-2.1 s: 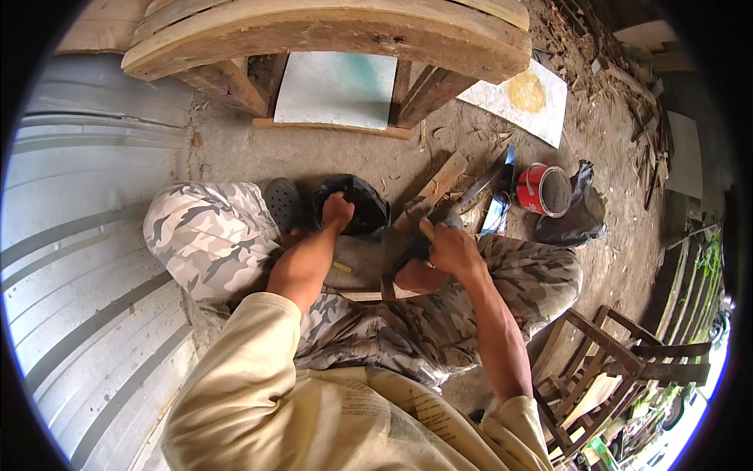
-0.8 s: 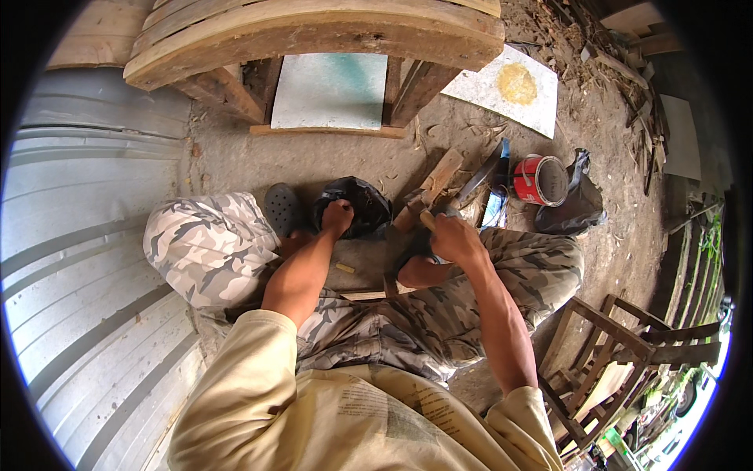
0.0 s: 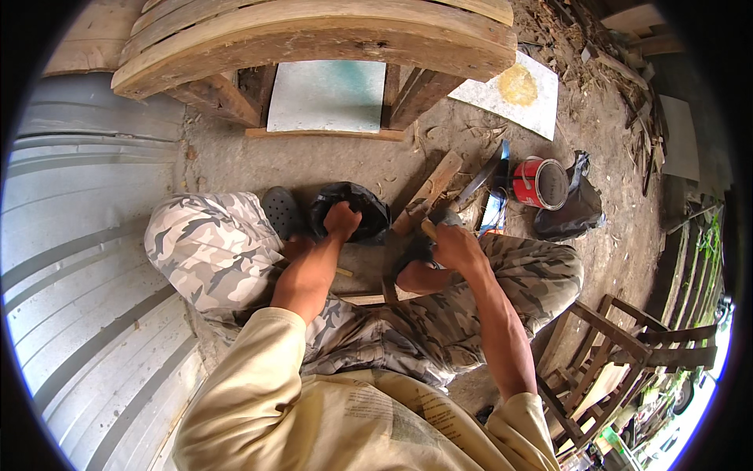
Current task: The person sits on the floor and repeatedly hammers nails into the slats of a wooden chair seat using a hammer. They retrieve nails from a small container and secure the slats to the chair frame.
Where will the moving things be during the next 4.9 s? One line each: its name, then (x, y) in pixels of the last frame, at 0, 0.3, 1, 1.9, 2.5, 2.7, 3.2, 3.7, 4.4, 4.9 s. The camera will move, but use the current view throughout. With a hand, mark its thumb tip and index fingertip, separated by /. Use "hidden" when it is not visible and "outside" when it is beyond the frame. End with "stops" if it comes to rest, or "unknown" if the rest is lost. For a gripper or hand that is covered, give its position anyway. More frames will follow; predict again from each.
wooden-handled claw hammer: (429, 230) (429, 229) (428, 231) (425, 226) (427, 220) (427, 220) (428, 220) (428, 220) (428, 220) (426, 210)
left hand: (356, 212)/(348, 205) (346, 205)/(342, 199) (355, 204)/(349, 204) (359, 206)/(354, 206) (356, 198)/(359, 198) (356, 198)/(358, 199) (360, 198)/(359, 198) (361, 203)/(355, 198) (360, 203)/(357, 197) (361, 184)/(365, 179)
right hand: (439, 249)/(441, 237) (434, 247)/(442, 235) (437, 250)/(441, 238) (437, 244)/(435, 238) (438, 237)/(437, 231) (439, 238)/(437, 232) (439, 238)/(438, 233) (439, 238)/(437, 233) (439, 238)/(437, 232) (435, 228)/(431, 221)

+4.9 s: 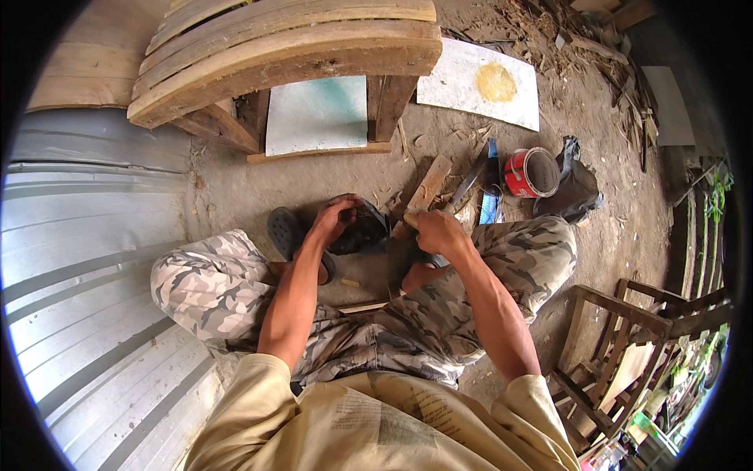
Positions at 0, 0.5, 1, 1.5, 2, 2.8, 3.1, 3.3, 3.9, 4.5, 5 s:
wooden-handled claw hammer: (413, 221) (404, 214) (404, 210) (479, 127) outside outside outside stops
small metal nail: (351, 211) (347, 188) (341, 6) outside outside outside outside outside outside (128, 58) (128, 69)
left hand: (351, 202)/(355, 197) (342, 178)/(349, 171) (356, 7)/(346, 3) outside outside outside outside outside outside (131, 49)/(128, 55) (130, 58)/(130, 63)
right hand: (423, 238)/(420, 231) (417, 233)/(417, 227) (411, 229)/(419, 219) (456, 140)/(463, 150) outside outside outside outside outside outside outside

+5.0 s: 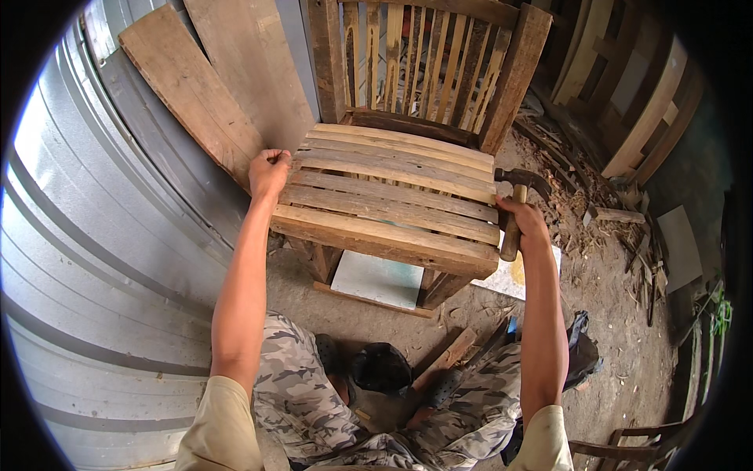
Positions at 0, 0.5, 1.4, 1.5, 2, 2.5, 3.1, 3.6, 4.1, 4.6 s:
wooden-handled claw hammer: (519, 201) (521, 199) (518, 201) (516, 202) (516, 204) (526, 232) (524, 275) (526, 273) (517, 206) (516, 205)
small metal nail: (281, 158) (284, 153) (282, 161) (279, 161) (281, 161) (353, 157) (471, 183) (473, 184) (459, 175) (421, 175)
left hand: (288, 151)/(283, 154) (290, 149)/(286, 150) (290, 156)/(285, 159) (289, 156)/(284, 159) (289, 156)/(284, 159) (360, 155)/(355, 152) (477, 187)/(474, 177) (479, 189)/(476, 181) (464, 179)/(462, 169) (427, 178)/(423, 171)
right hand: (499, 197)/(500, 200) (501, 191)/(500, 196) (499, 194)/(499, 198) (498, 196)/(499, 199) (497, 198)/(498, 201) (509, 223)/(508, 228) (508, 277)/(507, 280) (511, 271)/(509, 276) (496, 198)/(498, 205) (495, 200)/(499, 203)

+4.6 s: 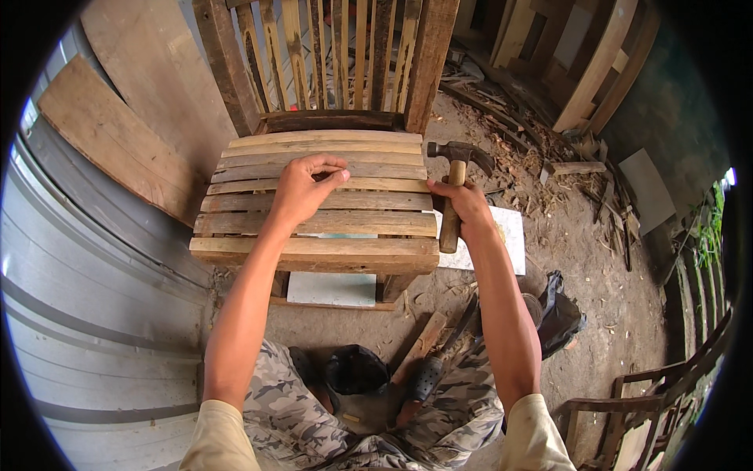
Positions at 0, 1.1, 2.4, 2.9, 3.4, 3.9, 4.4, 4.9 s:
wooden-handled claw hammer: (455, 183) (452, 184) (445, 178) (442, 181) (441, 179) (440, 184) (440, 182) (449, 190)
small metal nail: (341, 173) (404, 173) (409, 173) (409, 176) (409, 175) (410, 177) (410, 176) (415, 180)
left hand: (348, 175)/(344, 167) (408, 177)/(405, 166) (409, 177)/(392, 142) (406, 175)/(394, 151) (406, 175)/(393, 152) (407, 176)/(395, 156) (407, 178)/(393, 155) (400, 178)/(394, 161)
right hand: (430, 182)/(437, 184) (427, 181)/(431, 185) (431, 192)/(454, 191) (436, 192)/(452, 186) (439, 194)/(452, 187) (441, 200)/(455, 190) (440, 203)/(452, 192) (446, 211)/(458, 202)

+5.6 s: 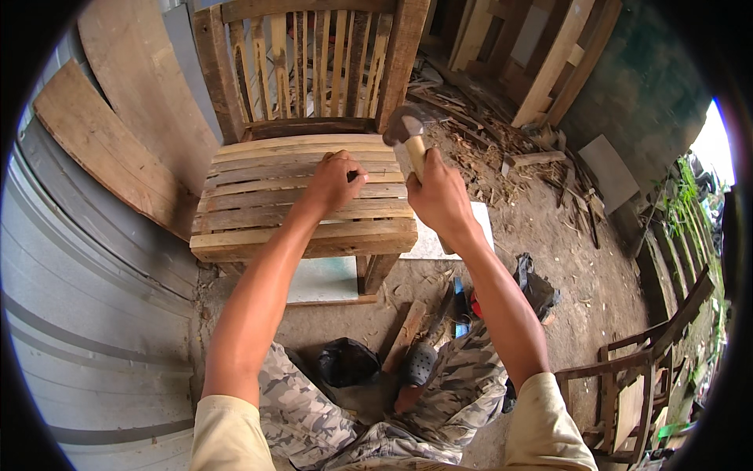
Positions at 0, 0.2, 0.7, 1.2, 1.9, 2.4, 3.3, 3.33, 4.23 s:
wooden-handled claw hammer: (418, 158) (411, 177) (430, 163) (439, 155) (419, 173) (416, 161) (447, 280) (445, 283) (401, 328)
left hand: (367, 179)/(362, 177) (367, 178)/(362, 175) (366, 179)/(362, 175) (365, 180)/(361, 175) (364, 178)/(359, 173) (364, 177)/(360, 173) (370, 195)/(375, 180) (368, 195)/(372, 179) (346, 356)/(344, 351)
right hand: (418, 178)/(426, 168) (415, 192)/(421, 181) (427, 183)/(433, 175) (430, 171)/(438, 165) (419, 190)/(425, 180) (423, 189)/(424, 173) (434, 282)/(440, 283) (432, 286)/(438, 288) (411, 343)/(404, 333)

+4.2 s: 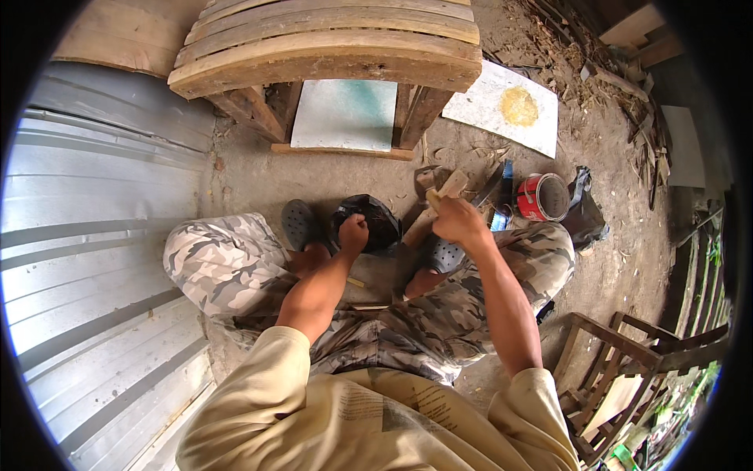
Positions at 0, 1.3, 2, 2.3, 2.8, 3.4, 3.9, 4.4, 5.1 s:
wooden-handled claw hammer: (435, 200) (430, 226) (430, 222) (431, 225) (439, 236) (431, 223) (438, 239) (431, 228) (437, 231)
left hand: (366, 218)/(364, 213) (365, 233)/(361, 227) (375, 228)/(373, 228) (376, 231)/(372, 227) (356, 214)/(356, 216) (367, 228)/(367, 224) (368, 229)/(369, 223) (358, 229)/(357, 225) (364, 229)/(369, 223)
right hand: (442, 222)/(437, 207) (440, 245)/(430, 226) (439, 241)/(432, 224) (442, 243)/(436, 231) (447, 252)/(449, 247) (441, 241)/(432, 226) (448, 254)/(450, 249) (442, 245)/(444, 238) (447, 249)/(451, 244)

